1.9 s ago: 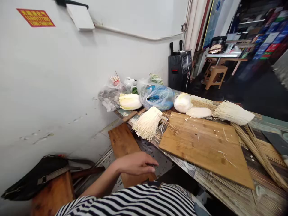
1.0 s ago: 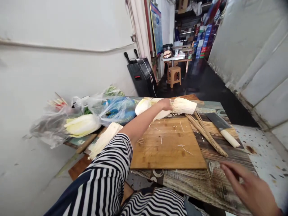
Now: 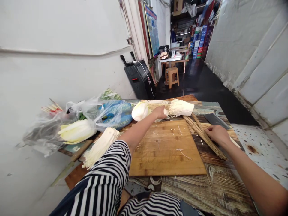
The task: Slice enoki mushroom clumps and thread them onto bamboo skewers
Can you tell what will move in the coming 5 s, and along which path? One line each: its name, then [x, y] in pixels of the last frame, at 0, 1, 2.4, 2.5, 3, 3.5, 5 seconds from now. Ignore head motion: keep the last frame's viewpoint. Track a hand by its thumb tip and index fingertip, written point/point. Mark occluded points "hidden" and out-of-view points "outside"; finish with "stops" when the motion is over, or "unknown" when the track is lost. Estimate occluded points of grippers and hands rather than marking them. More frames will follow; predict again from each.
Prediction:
flat enoki mushroom slice: [164, 113] [164, 114] [176, 148] [176, 148] [175, 147] hidden [175, 147]
bamboo skewer: hidden [222, 103] [199, 180] [197, 180] [194, 181] [194, 180] [191, 179]
left hand: [165, 116]/[165, 106] [164, 112]/[169, 101] [184, 158]/[184, 144] stops
right hand: [206, 129]/[206, 133] [219, 115]/[217, 115] outside/[203, 198] outside/[200, 200] outside/[196, 199] outside/[198, 200] [199, 214]/[194, 195]

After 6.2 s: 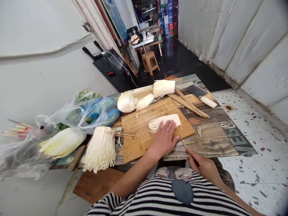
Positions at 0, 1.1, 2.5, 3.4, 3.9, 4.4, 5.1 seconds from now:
bamboo skewer: [182, 139] [181, 136] [179, 131] [177, 129] [177, 128] [179, 131] [177, 127]
left hand: [179, 136]/[176, 124] [180, 135]/[174, 120] [179, 134]/[174, 121] [178, 131]/[173, 118] [177, 129]/[173, 118] stops
right hand: [192, 156]/[183, 148] [191, 153]/[184, 143] [184, 142]/[181, 135] [183, 140]/[180, 133] [181, 136]/[178, 129] [185, 147]/[182, 137] [181, 136]/[178, 129]

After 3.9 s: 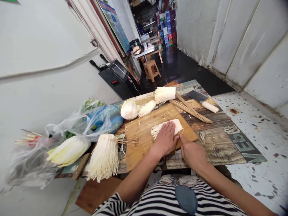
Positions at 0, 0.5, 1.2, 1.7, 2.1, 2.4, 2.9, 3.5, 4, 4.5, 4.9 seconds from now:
flat enoki mushroom slice: [167, 127] [168, 127] [167, 127] [153, 119] [88, 155] [103, 152] stops
bamboo skewer: [179, 134] [181, 137] [180, 133] [169, 124] [105, 139] [117, 134] [126, 138] stops
wide enoki mushroom slice: [147, 108] [147, 108] [147, 108] [147, 108] [147, 108] [147, 108] [147, 108] [146, 108] [142, 107] [147, 112] [153, 119]
left hand: [179, 135]/[175, 124] [179, 135]/[174, 123] [179, 134]/[174, 123] [142, 146]/[131, 130] [80, 191]/[48, 195] [97, 188]/[74, 186] [137, 166]/[137, 157] [138, 167]/[139, 157] [139, 167]/[140, 158] [143, 170]/[144, 160] [164, 131]/[165, 122]
right hand: [183, 142]/[181, 135] [189, 153]/[185, 143] [183, 142]/[181, 135] [168, 140]/[166, 127] [107, 147]/[105, 142] [118, 138]/[120, 135] [153, 104]/[146, 103] [152, 106]/[150, 103] [148, 101]/[146, 99] unknown

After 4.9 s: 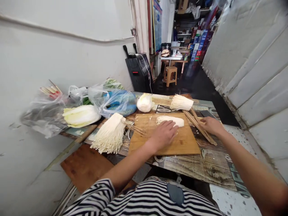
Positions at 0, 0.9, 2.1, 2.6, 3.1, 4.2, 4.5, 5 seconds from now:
wide enoki mushroom slice: [171, 121] [176, 122] [180, 141] [178, 139] stops
bamboo skewer: hidden [197, 117] [207, 150] [197, 169] [196, 164] [193, 161] [192, 160] [192, 159]
left hand: [175, 135]/[178, 128] [178, 128]/[183, 119] [185, 149]/[187, 138] [187, 154]/[187, 140] [188, 158]/[186, 140] unknown
right hand: [198, 124]/[198, 121] [198, 120]/[201, 122] [214, 174]/[212, 171] [208, 197]/[205, 180] [209, 196]/[204, 177] [204, 190]/[199, 175] [202, 187]/[197, 173] [201, 182]/[195, 169]

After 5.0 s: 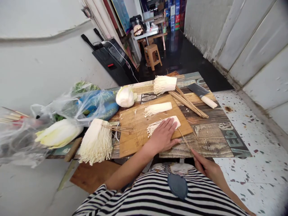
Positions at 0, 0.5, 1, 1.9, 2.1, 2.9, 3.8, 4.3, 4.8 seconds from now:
bamboo skewer: [185, 140] [183, 138] [182, 137] [181, 135] [181, 133] stops
left hand: [182, 141]/[177, 123] [181, 141]/[176, 123] [181, 142]/[177, 123] [180, 140]/[173, 121] [174, 132]/[170, 120] [172, 131]/[172, 120] unknown
right hand: [197, 160]/[190, 149] [193, 156]/[187, 146] [189, 152]/[184, 143] [188, 148]/[183, 139] [185, 145]/[182, 135] [187, 145]/[182, 136] [183, 142]/[179, 133] [185, 148]/[181, 135] [184, 147]/[181, 137]

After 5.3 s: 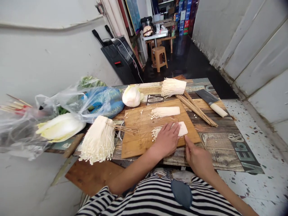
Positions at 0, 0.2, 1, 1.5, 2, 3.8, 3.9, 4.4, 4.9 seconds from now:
bamboo skewer: [184, 136] [185, 137] [189, 150] stops
cleaver with pale handle: [211, 102] [211, 102] [213, 95] [195, 92] [194, 93] [191, 89] [190, 89] [187, 88] [184, 79]
left hand: [179, 137]/[180, 126] [180, 137]/[180, 126] [186, 83]/[185, 79] [184, 87]/[185, 82] [184, 87]/[185, 82] [184, 86]/[184, 83] [184, 86]/[184, 82] [184, 86]/[184, 83] [177, 80]/[178, 74]
right hand: [188, 145]/[185, 137] [190, 151]/[187, 140] [212, 103]/[211, 99] [194, 89]/[192, 91] [194, 90]/[190, 92] [188, 87]/[186, 89] [188, 86]/[186, 89] [185, 84]/[183, 87] [179, 76]/[178, 79]

